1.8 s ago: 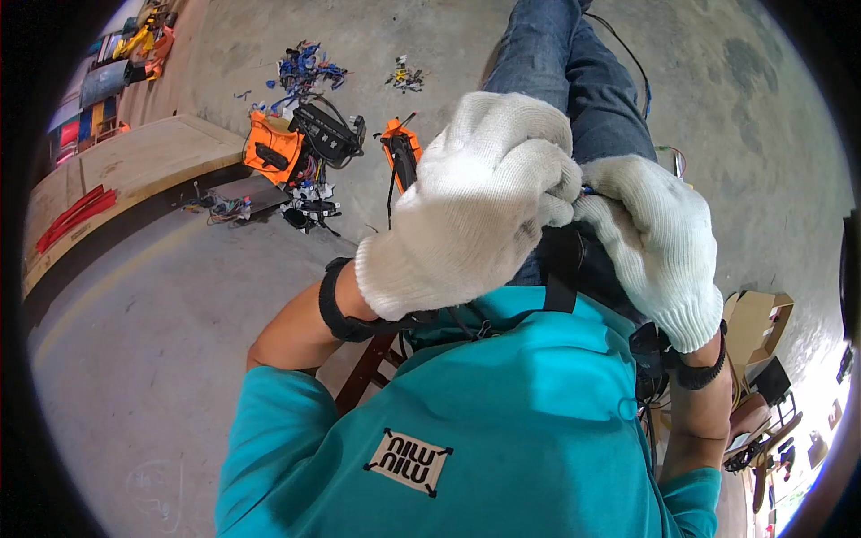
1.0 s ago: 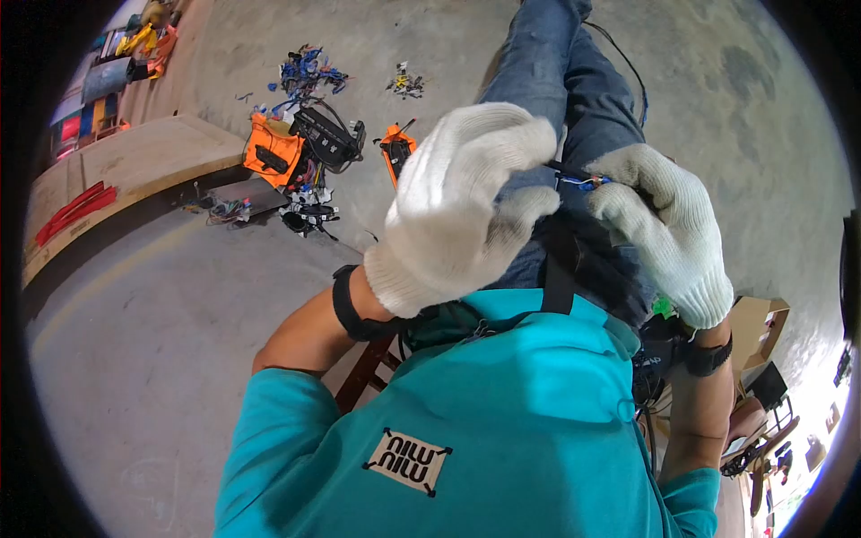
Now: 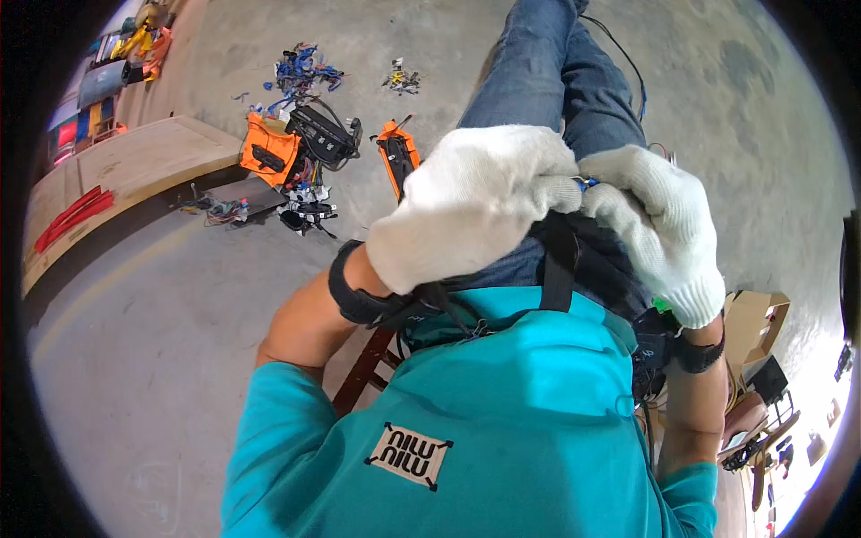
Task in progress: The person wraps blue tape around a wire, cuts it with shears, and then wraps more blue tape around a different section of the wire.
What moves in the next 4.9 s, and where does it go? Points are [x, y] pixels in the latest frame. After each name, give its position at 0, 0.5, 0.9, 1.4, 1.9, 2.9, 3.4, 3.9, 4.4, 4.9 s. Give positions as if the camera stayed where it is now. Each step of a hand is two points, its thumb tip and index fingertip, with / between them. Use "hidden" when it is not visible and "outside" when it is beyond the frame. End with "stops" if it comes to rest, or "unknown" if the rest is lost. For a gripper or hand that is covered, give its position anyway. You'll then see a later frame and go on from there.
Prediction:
black cable with blue-taped splice and connector: [585, 183] [579, 176] [571, 168] [567, 178] [558, 173] [557, 180] [553, 180] [555, 179] stops
left hand: [554, 191]/[573, 165] [556, 192]/[559, 179] [549, 177]/[552, 166] [542, 183]/[544, 183] [540, 180]/[541, 173] [543, 176]/[538, 176] [540, 175]/[532, 189] [533, 193]/[541, 173] [539, 192]/[545, 167] [538, 184]/[544, 162]
right hand: [586, 200]/[587, 175] [584, 191]/[585, 153] [578, 181]/[578, 148] [578, 192]/[573, 163] [566, 186]/[570, 168] [565, 189]/[564, 166] [563, 192]/[562, 170] [566, 192]/[565, 169] [569, 192]/[570, 167] [570, 194]/[573, 172]

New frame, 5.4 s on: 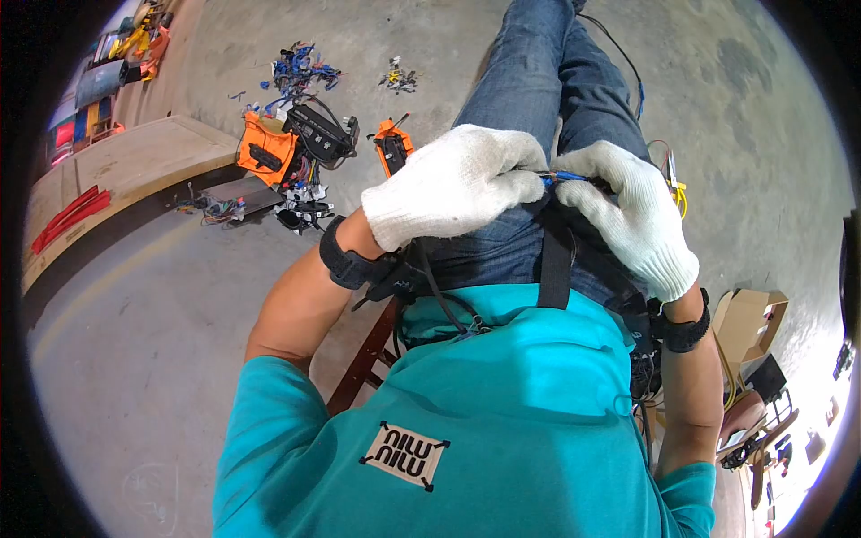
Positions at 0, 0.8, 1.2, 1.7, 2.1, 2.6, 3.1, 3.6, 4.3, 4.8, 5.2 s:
black cable with blue-taped splice and connector: [556, 176] [554, 167] [553, 170] [549, 178] [548, 187] [547, 196] [546, 193] [546, 187] [551, 185] [560, 182] [553, 176]
left hand: [533, 187]/[534, 176] [534, 186]/[542, 168] [535, 177]/[539, 165] [532, 163]/[530, 180] [531, 188]/[523, 203] [528, 200]/[520, 207] [532, 193]/[524, 205] [544, 177]/[526, 203] [541, 185]/[540, 192] [547, 189]/[540, 198] [535, 175]/[539, 179]
right hand: [567, 192]/[568, 171] [572, 185]/[572, 156] [569, 186]/[569, 161] [564, 194]/[566, 171] [563, 204]/[566, 186] [556, 212]/[564, 196] [566, 197]/[566, 196] [570, 191]/[566, 189] [578, 188]/[574, 188] [579, 188]/[574, 185] [583, 178]/[579, 178]

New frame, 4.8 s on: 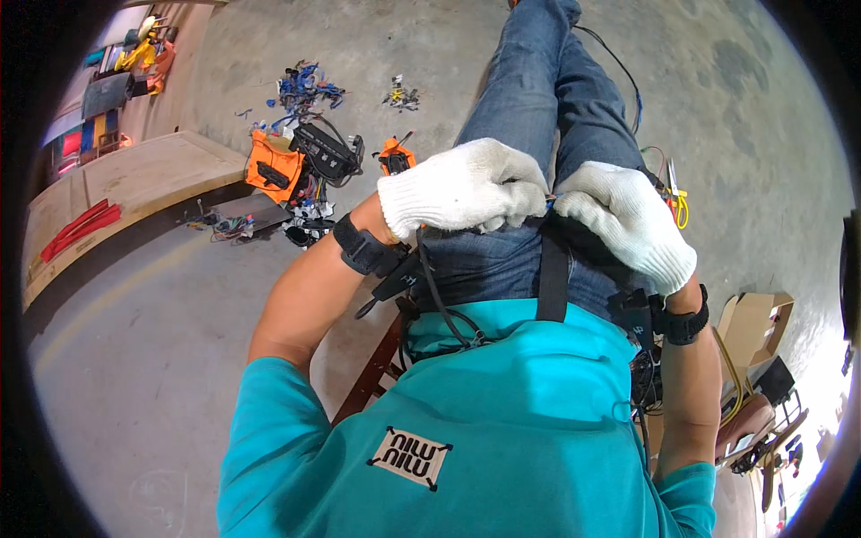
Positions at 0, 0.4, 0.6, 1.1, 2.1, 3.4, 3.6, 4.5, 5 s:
black cable with blue-taped splice and connector: [550, 199] [544, 194] [543, 192] [550, 183] [560, 189] outside outside outside outside
shears with orange and yellow handles: [675, 196] [675, 196] [675, 196] [675, 196] [675, 196] [675, 196] [674, 192] [704, 124] [626, 44]
left hand: [537, 207]/[533, 215] [525, 193]/[531, 197] [520, 199]/[524, 199] [529, 187]/[542, 186] [543, 185]/[556, 178] outside outside outside outside
right hand: [568, 204]/[564, 201] [572, 194]/[569, 195] [577, 194]/[575, 194] [581, 182]/[574, 180] [592, 177]/[582, 157] [669, 213]/[682, 220] [667, 207]/[677, 212] [683, 139]/[690, 121] [620, 26]/[643, 23]

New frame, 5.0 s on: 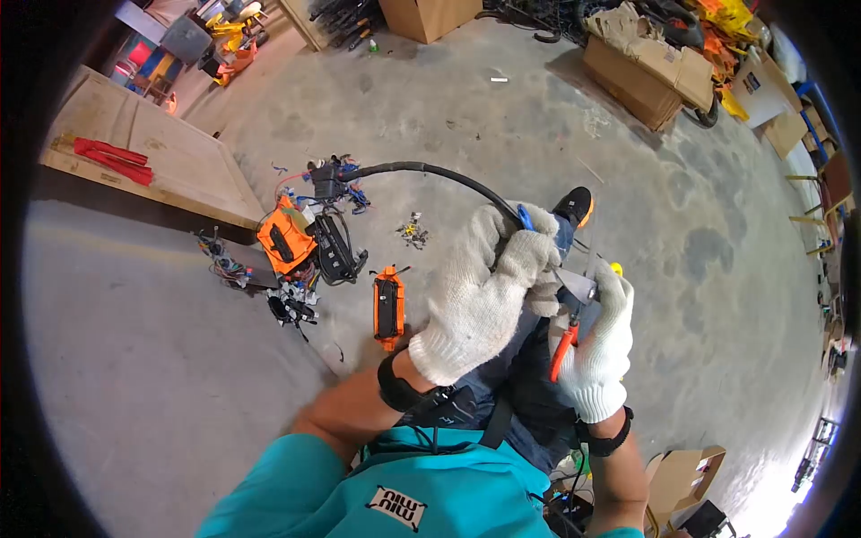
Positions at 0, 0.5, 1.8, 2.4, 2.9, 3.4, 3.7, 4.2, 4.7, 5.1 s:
black cable with blue-taped splice and connector: [529, 226] [526, 239] [518, 234] [515, 231] [544, 243] [570, 256] [581, 264] [576, 277] [581, 291] [583, 373]
shears with orange and yellow handles: [581, 299] [570, 294] [563, 289] [630, 288] [634, 351] [605, 379] [606, 373] [608, 363] [608, 363] hidden
left hand: [538, 235]/[538, 225] [539, 254]/[540, 243] [536, 250]/[539, 238] [529, 240]/[536, 231] [516, 210]/[564, 239] [565, 234]/[579, 261] [591, 270]/[584, 279] [599, 283]/[570, 289] [592, 302]/[580, 305] [574, 384]/[552, 392]
right hand: [587, 278]/[603, 274] [541, 300]/[576, 263] [545, 316]/[567, 267] [592, 297]/[617, 261] [624, 340]/[625, 341] [594, 378]/[597, 384] [594, 371]/[602, 378] [596, 369]/[611, 367] [626, 344]/[622, 344] [585, 384]/[592, 345]

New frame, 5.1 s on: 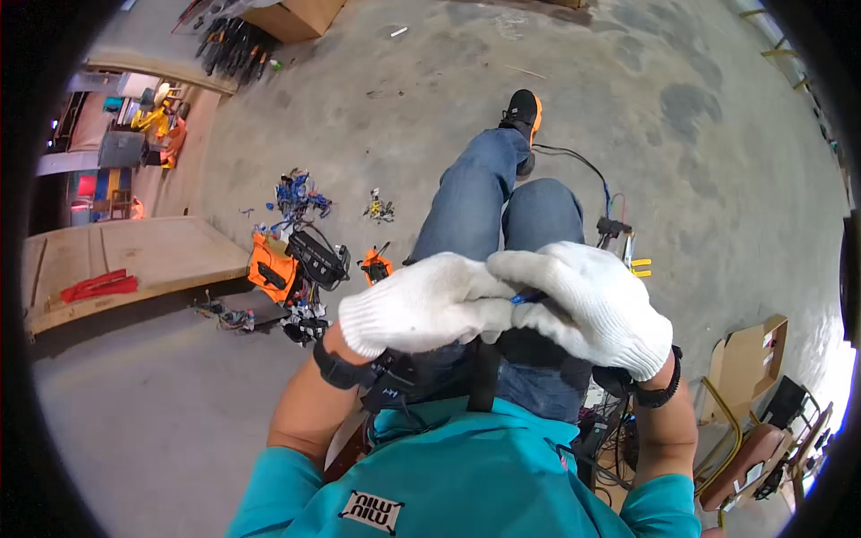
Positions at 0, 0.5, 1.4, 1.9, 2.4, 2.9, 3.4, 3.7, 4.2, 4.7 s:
black cable with blue-taped splice and connector: [518, 299] [510, 292] [500, 292] [504, 290] [502, 294] [508, 287] [510, 273] stops
left hand: [511, 316]/[493, 332] [499, 277]/[499, 292] [487, 284]/[494, 287] [491, 291]/[493, 291] [488, 287]/[495, 292] [494, 287]/[496, 294] [493, 267]/[502, 270] [496, 295]/[506, 250] [483, 285]/[500, 263] [488, 284]/[497, 267]
right hand: [526, 312]/[510, 260] [532, 302]/[526, 272] [530, 301]/[512, 274] [529, 301]/[514, 273] [526, 304]/[515, 278] [526, 302]/[514, 277] [540, 285]/[519, 266] [542, 284]/[528, 265] [530, 290]/[523, 266] [529, 291]/[534, 258]

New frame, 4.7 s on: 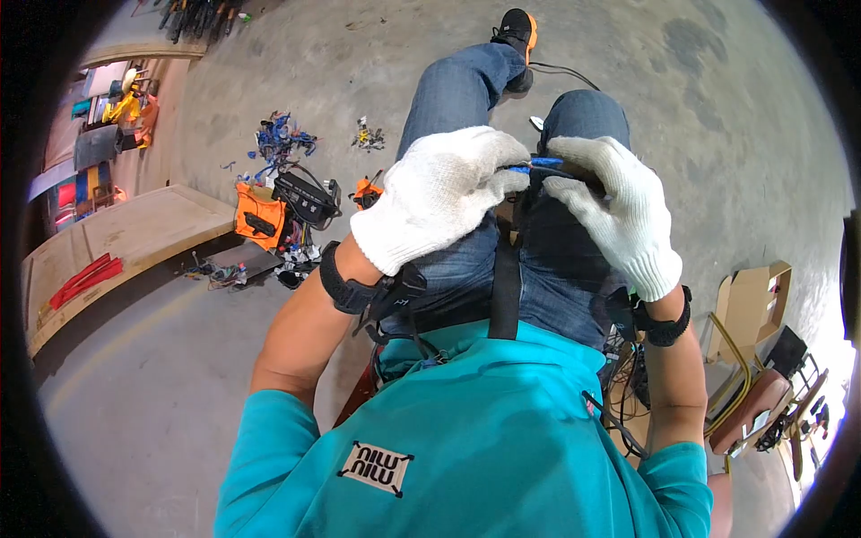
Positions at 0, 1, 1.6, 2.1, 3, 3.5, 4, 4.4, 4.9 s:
black cable with blue-taped splice and connector: [534, 164] [548, 159] [540, 171] [552, 176] [541, 192] [537, 165] [535, 166] [558, 207] [588, 212]
roll of blue tape: hidden hidden [637, 269] [637, 269] hidden hidden hidden [656, 236] [700, 258]
left hand: [508, 180]/[518, 159] [528, 167]/[514, 183] [538, 170]/[520, 187] [516, 117]/[511, 119] [530, 194]/[526, 190] [535, 163]/[524, 160] [526, 173]/[528, 159] [532, 216]/[539, 212] [576, 236]/[558, 233]
right hand: [557, 187]/[561, 149] [627, 151]/[624, 129] [656, 252]/[650, 254] [688, 203]/[670, 195] [608, 264]/[608, 266] [602, 257]/[604, 264] [613, 263]/[617, 274] [664, 234]/[664, 231] [694, 219]/[690, 216]

